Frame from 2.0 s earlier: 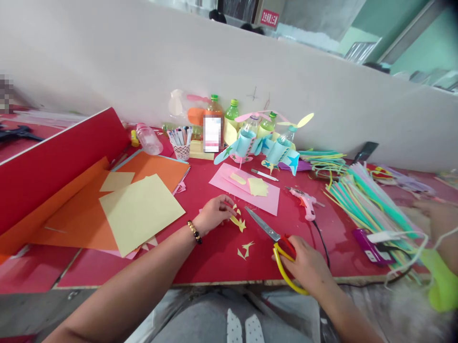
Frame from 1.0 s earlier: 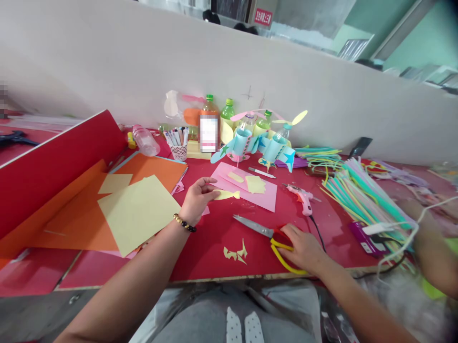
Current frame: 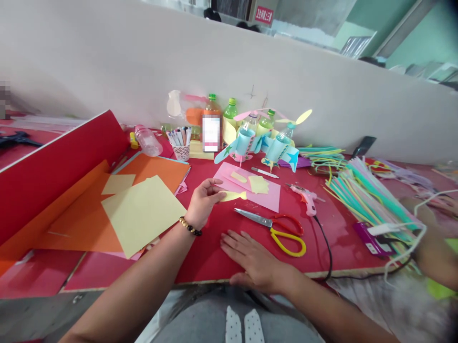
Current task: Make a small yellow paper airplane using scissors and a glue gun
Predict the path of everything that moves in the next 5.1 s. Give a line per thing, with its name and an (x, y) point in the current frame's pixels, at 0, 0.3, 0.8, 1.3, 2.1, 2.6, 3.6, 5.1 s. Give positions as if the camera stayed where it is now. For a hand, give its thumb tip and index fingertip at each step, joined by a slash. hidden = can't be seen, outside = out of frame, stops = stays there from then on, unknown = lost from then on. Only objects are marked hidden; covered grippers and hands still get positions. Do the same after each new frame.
yellow paper propeller cutout: (233, 196) (240, 199) (252, 213) (248, 201) (252, 193) (263, 193) (258, 202) hidden
left hand: (227, 193)/(222, 184) (230, 197)/(225, 187) (239, 207)/(234, 195) (237, 203)/(233, 195) (238, 203)/(233, 194) (243, 209)/(238, 198) (249, 218)/(240, 221) unknown
right hand: (231, 285)/(220, 244) (277, 315)/(258, 286) (257, 218)/(256, 214) (252, 203)/(249, 202) (247, 215)/(252, 205) (259, 199)/(258, 200) (254, 201)/(254, 204) (248, 210)/(248, 213)

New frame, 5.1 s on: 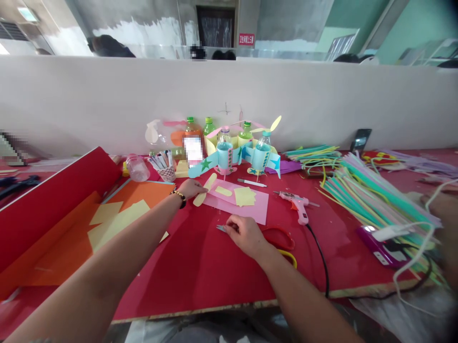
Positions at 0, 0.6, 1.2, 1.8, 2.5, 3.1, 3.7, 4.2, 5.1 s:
scissors with red and yellow handles: (260, 239) (260, 239) (260, 239) (260, 239) (260, 239) (260, 239) (260, 239) (249, 237) (182, 238)
small yellow paper square: (245, 196) (245, 196) (245, 196) (245, 196) (245, 196) (246, 196) (221, 199) (200, 213) (173, 203)
right hand: (226, 227)/(227, 230) (224, 230)/(227, 234) (224, 230)/(228, 235) (224, 231)/(227, 234) (224, 231)/(226, 233) (224, 231)/(226, 233) (227, 229)/(228, 233) (249, 237)/(250, 232) (184, 243)/(184, 231)

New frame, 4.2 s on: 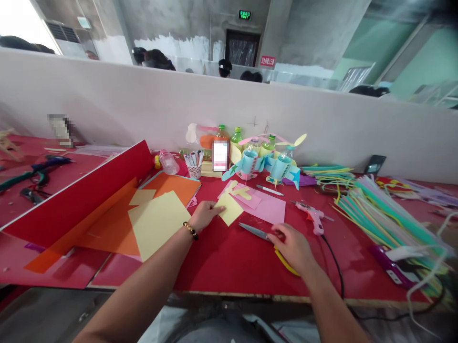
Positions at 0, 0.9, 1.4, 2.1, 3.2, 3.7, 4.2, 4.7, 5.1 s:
scissors with red and yellow handles: (269, 237) (207, 228) (195, 220) (178, 209) stops
small yellow paper square: (229, 208) (212, 193) (217, 196) (239, 222) (235, 220) (234, 221) (231, 225) stops
left hand: (227, 207)/(216, 216) (208, 195)/(207, 206) (214, 199)/(212, 205) (235, 220)/(225, 226) (233, 205)/(231, 218) (235, 208)/(235, 218) (235, 213)/(237, 215) stops
right hand: (271, 235)/(271, 232) (212, 233)/(212, 222) unknown

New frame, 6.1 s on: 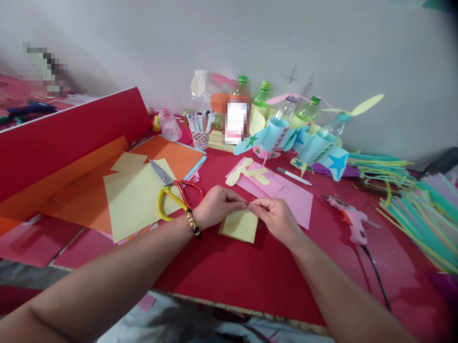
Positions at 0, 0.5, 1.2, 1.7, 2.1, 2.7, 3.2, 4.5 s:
left hand: (249, 206)/(248, 207) (249, 206)/(248, 208) (249, 206)/(248, 208) (249, 207)/(247, 210) (250, 204)/(248, 204) (246, 200)/(245, 202) (246, 202)/(245, 205) (248, 203)/(241, 213)

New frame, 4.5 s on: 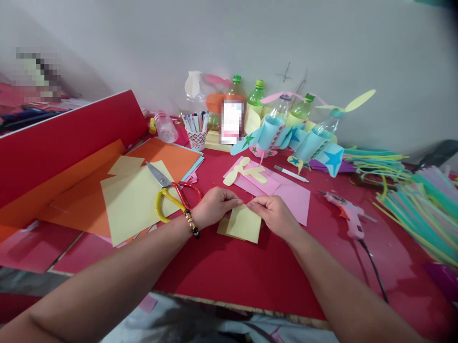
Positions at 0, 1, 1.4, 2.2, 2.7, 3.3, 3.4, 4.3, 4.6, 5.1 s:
left hand: (245, 202)/(238, 212) (246, 204)/(241, 212) (246, 207)/(243, 209) (245, 206)/(243, 209) (244, 203)/(243, 204) (244, 200)/(239, 209) (244, 200)/(238, 210) (245, 203)/(243, 207) stops
right hand: (248, 204)/(251, 215) (249, 203)/(250, 215) (247, 206)/(245, 211) (247, 206)/(245, 211) (248, 203)/(245, 207) (248, 202)/(246, 209) (248, 202)/(246, 209) (249, 201)/(247, 212) (250, 200)/(247, 211) (249, 203)/(245, 208)

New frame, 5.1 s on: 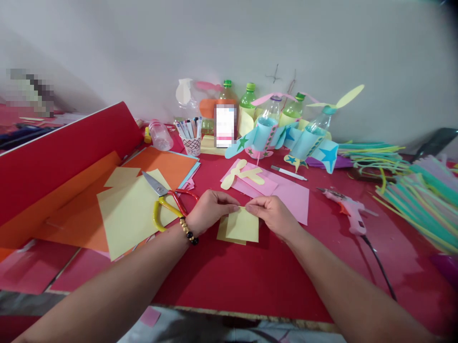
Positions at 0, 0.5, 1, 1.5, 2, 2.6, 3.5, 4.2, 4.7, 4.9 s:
right hand: (246, 206)/(244, 212) (247, 205)/(244, 210) (250, 202)/(246, 202) (250, 200)/(245, 203) (249, 204)/(246, 205) (248, 206)/(245, 205) (246, 209)/(245, 209) stops

